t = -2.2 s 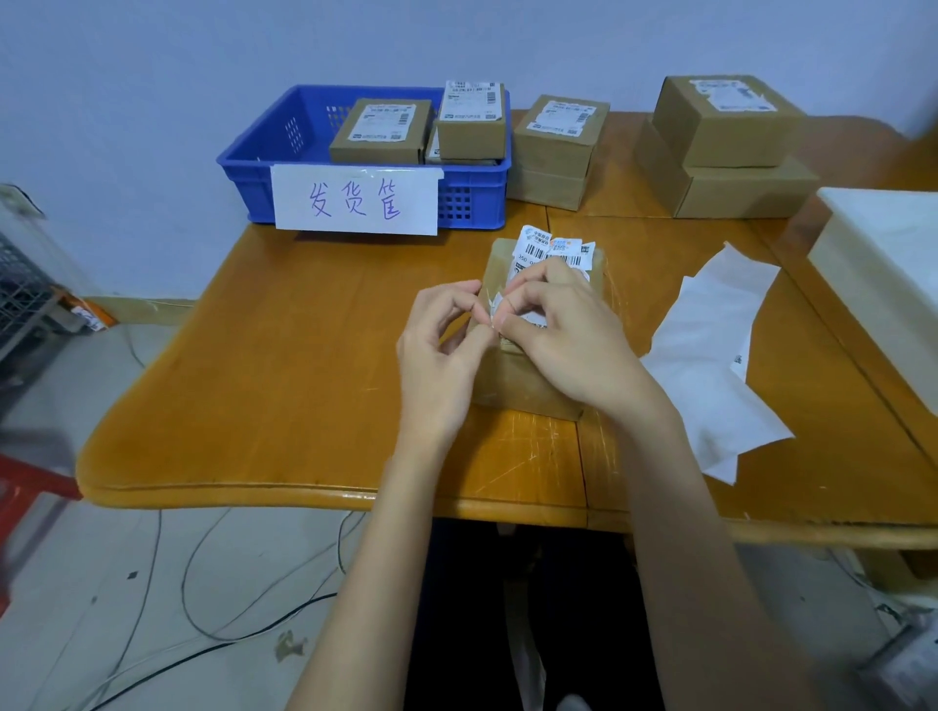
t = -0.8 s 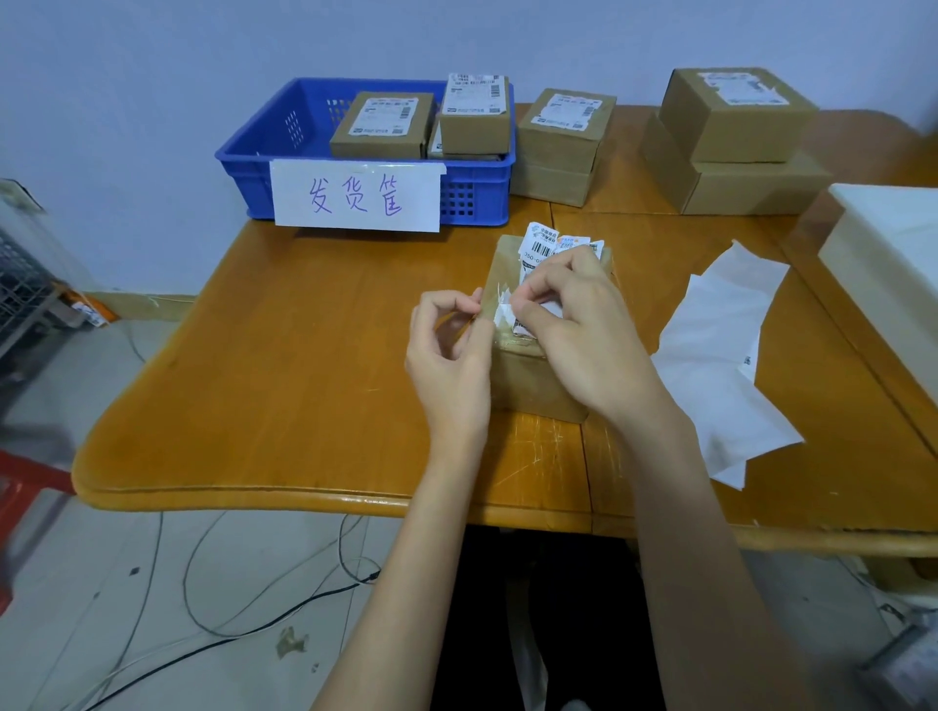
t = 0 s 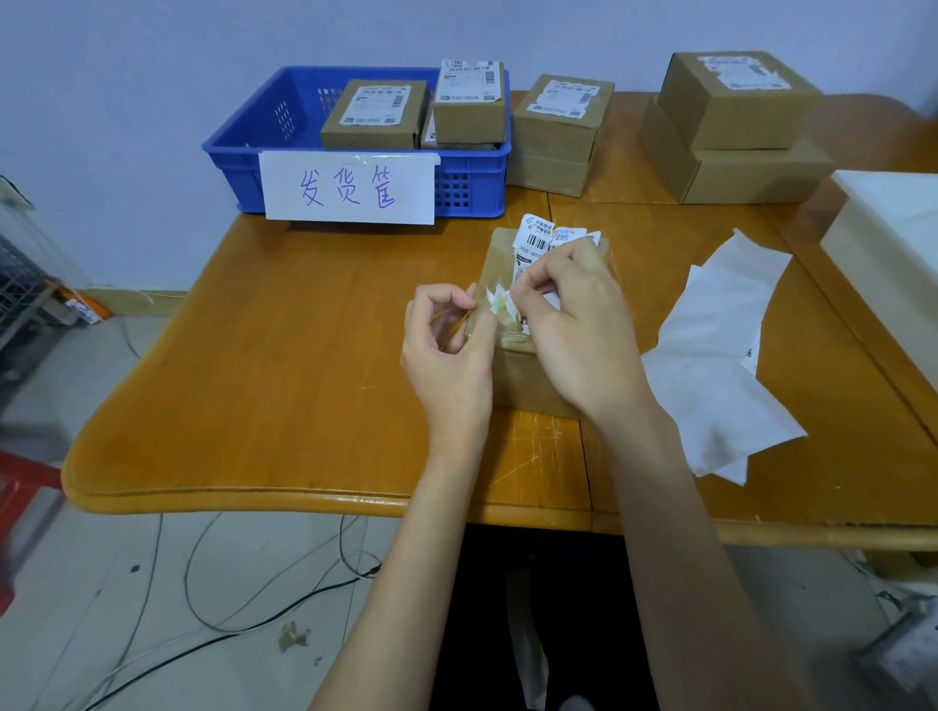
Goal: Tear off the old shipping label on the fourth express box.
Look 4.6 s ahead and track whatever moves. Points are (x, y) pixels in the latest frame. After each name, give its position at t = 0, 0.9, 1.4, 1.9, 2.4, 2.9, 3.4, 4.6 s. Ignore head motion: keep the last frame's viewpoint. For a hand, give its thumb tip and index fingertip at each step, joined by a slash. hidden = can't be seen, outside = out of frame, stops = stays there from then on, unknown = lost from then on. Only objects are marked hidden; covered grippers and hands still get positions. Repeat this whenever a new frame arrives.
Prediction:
left hand: (481, 316)/(473, 311) (481, 313)/(477, 300) (478, 300)/(484, 311) (490, 315)/(458, 315) (491, 312)/(468, 307) (509, 316)/(476, 303) (506, 310)/(489, 288) (503, 317)/(496, 282)
right hand: (516, 278)/(515, 296) (520, 264)/(527, 280) (512, 284)/(521, 311) (530, 287)/(532, 293) (520, 273)/(525, 283) (544, 305)/(554, 311) (506, 275)/(538, 277) (540, 265)/(568, 279)

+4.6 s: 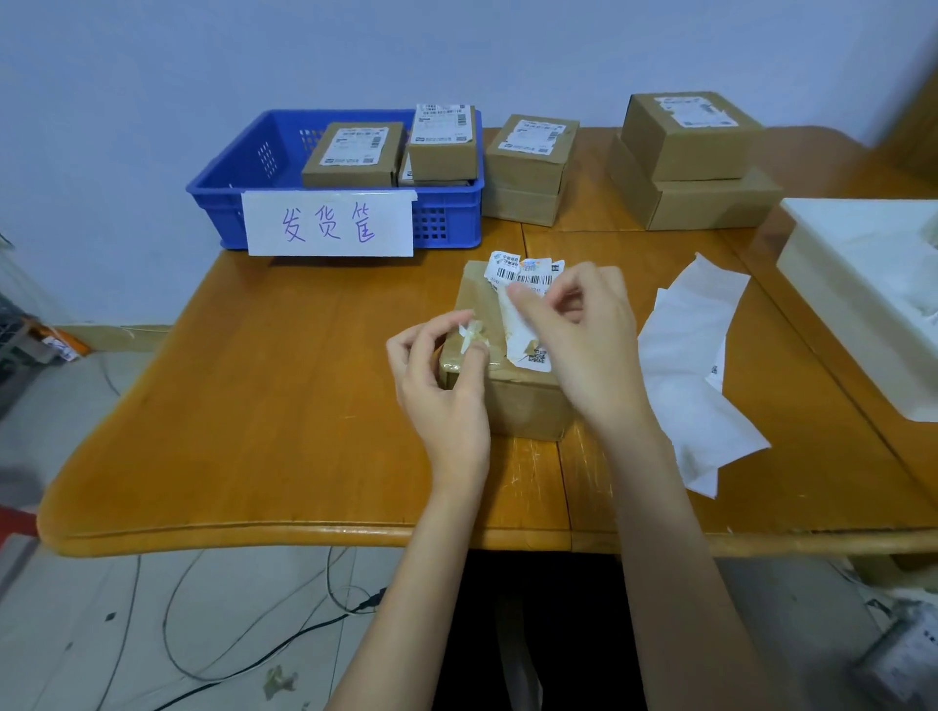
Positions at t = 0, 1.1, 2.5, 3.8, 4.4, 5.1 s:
left hand: (478, 345)/(470, 312) (475, 343)/(460, 326) (478, 344)/(461, 326) (474, 343)/(462, 325) (475, 342)/(460, 325) (448, 329)/(438, 318)
right hand: (511, 295)/(537, 307) (521, 351)/(535, 339) (521, 343)/(517, 355) (537, 322)/(533, 320) (535, 331)/(535, 319) (558, 323)/(537, 331)

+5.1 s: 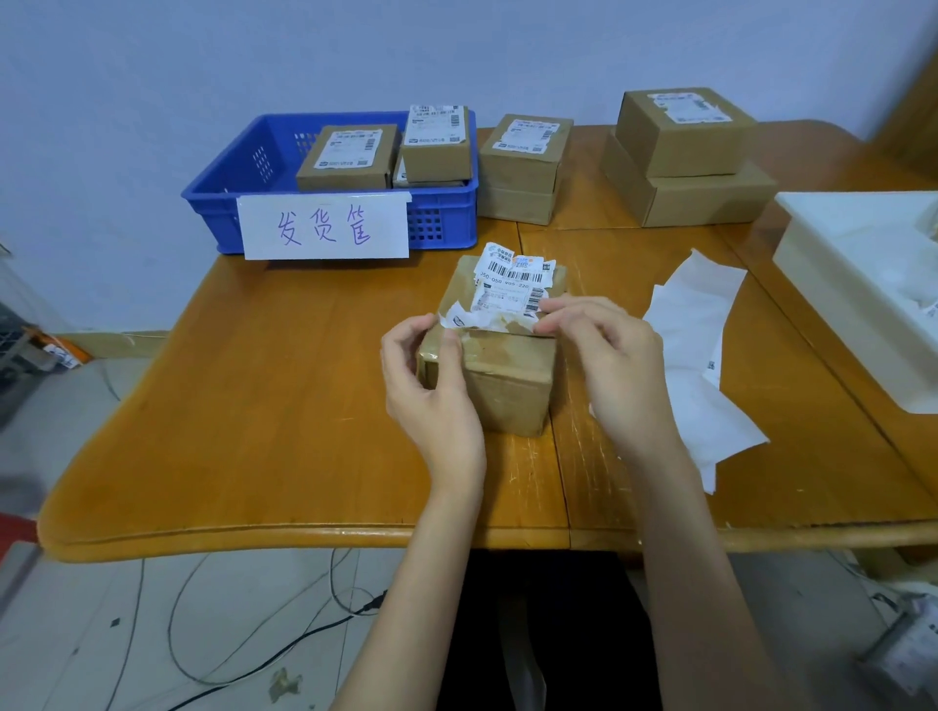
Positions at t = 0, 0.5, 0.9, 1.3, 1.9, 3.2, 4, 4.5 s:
taped brown cardboard box: (492, 344) (488, 339) (514, 345) (515, 345) (513, 346) (508, 344) stops
left hand: (442, 330)/(433, 319) (504, 357)/(431, 315) (479, 340)/(454, 312) (466, 339)/(482, 337) (496, 322)/(493, 318) (524, 333)/(454, 288) (538, 331)/(465, 283) (519, 346)/(466, 289)
right hand: (552, 322)/(531, 330) (528, 341)/(508, 327) (513, 340)/(506, 325) (512, 332)/(504, 323) (512, 335)/(498, 330) (507, 316)/(518, 326) (508, 309)/(516, 324) (522, 300)/(521, 314)

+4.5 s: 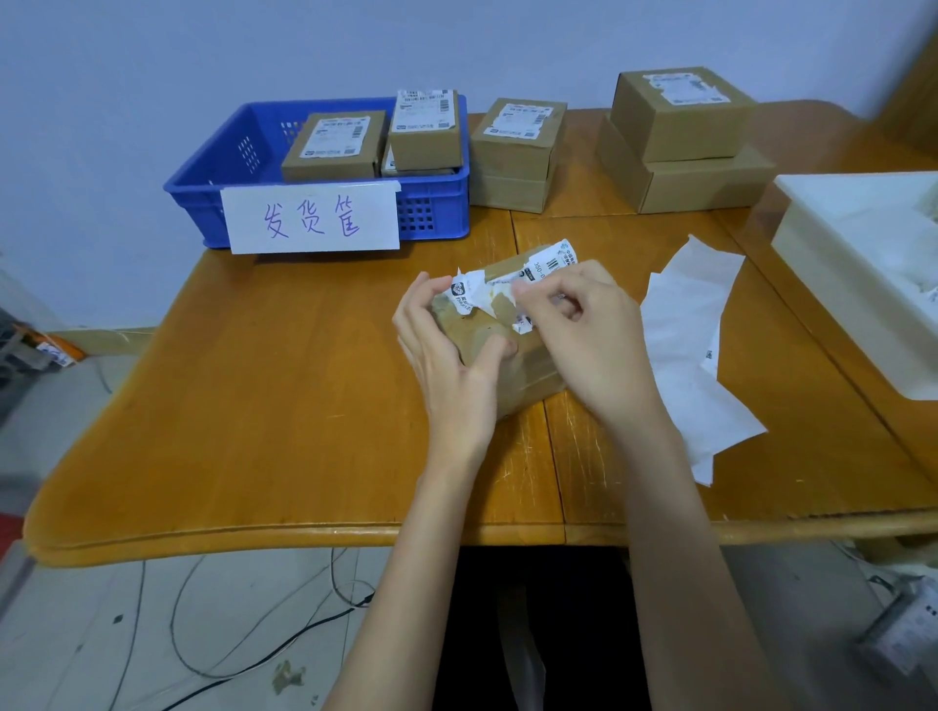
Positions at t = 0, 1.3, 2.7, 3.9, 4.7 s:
taped brown cardboard box: (503, 331) (499, 332) (483, 336) stops
torn white shipping label: (509, 283) (510, 285) (485, 293) (482, 290) (478, 289)
left hand: (510, 339)/(455, 281) (505, 341)/(419, 286) (449, 320)/(397, 310) (453, 325)/(408, 317) (453, 330)/(408, 321)
right hand: (514, 291)/(512, 306) (525, 313)/(526, 304) (508, 316)/(505, 320) (477, 305)/(499, 297) (497, 288)/(500, 281)

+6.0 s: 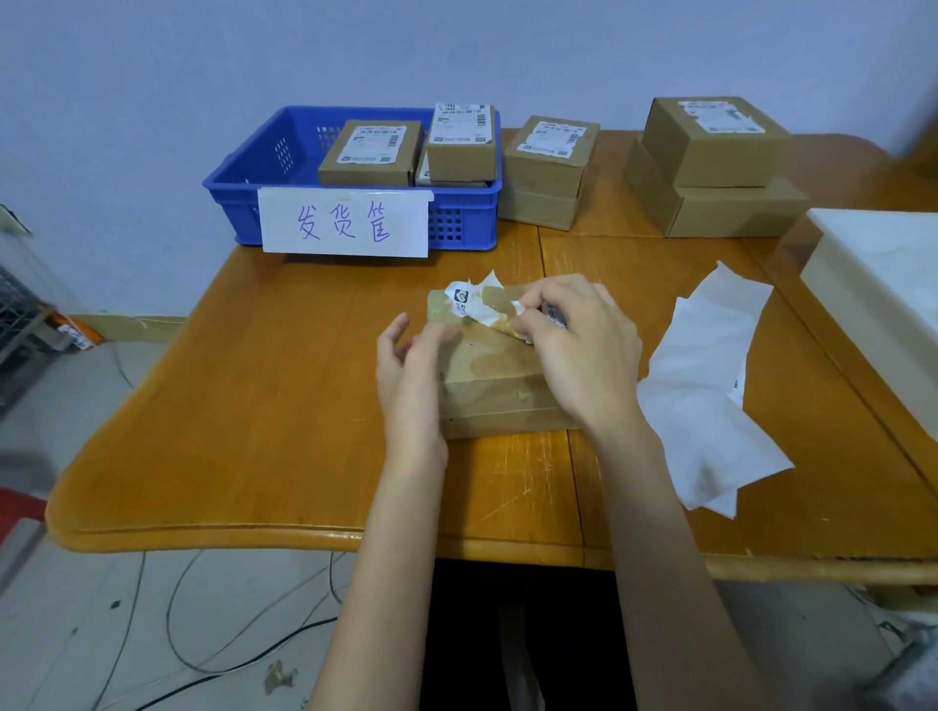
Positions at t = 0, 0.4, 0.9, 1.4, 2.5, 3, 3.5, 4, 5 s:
torn white shipping label: (498, 303) (499, 304) (507, 306) (517, 296) (560, 292) (581, 283) (574, 291) (544, 295) (520, 293)
left hand: (454, 326)/(421, 306) (473, 326)/(436, 296) (469, 325)/(438, 294) (464, 321)/(436, 292) (465, 321)/(435, 297) (465, 320)/(433, 298) (461, 315)/(420, 290) (475, 294)/(445, 268) (484, 298)/(445, 268)
right hand: (518, 310)/(517, 324) (529, 313)/(526, 332) (498, 317)/(518, 321) (533, 280)/(526, 311) (582, 272)/(567, 312) (566, 306)/(569, 294) (553, 344)/(559, 328) (515, 351)/(525, 352) (536, 315)/(524, 319)

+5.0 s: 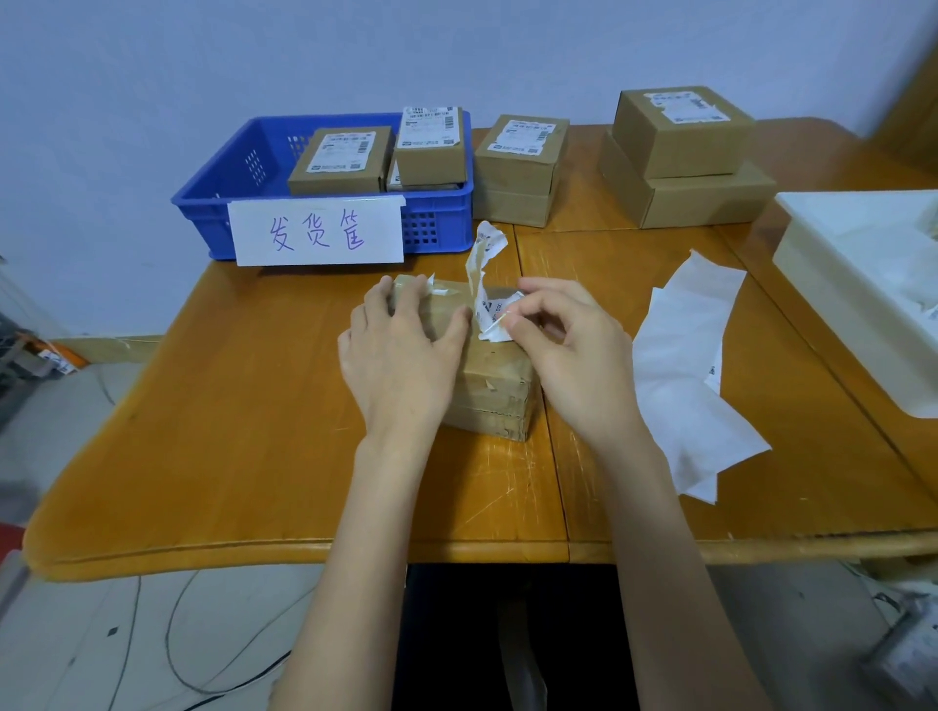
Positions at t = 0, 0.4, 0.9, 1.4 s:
right hand: (508, 314)/(497, 320) (501, 326)/(502, 331) (502, 345)/(519, 297) (508, 319)/(507, 329)

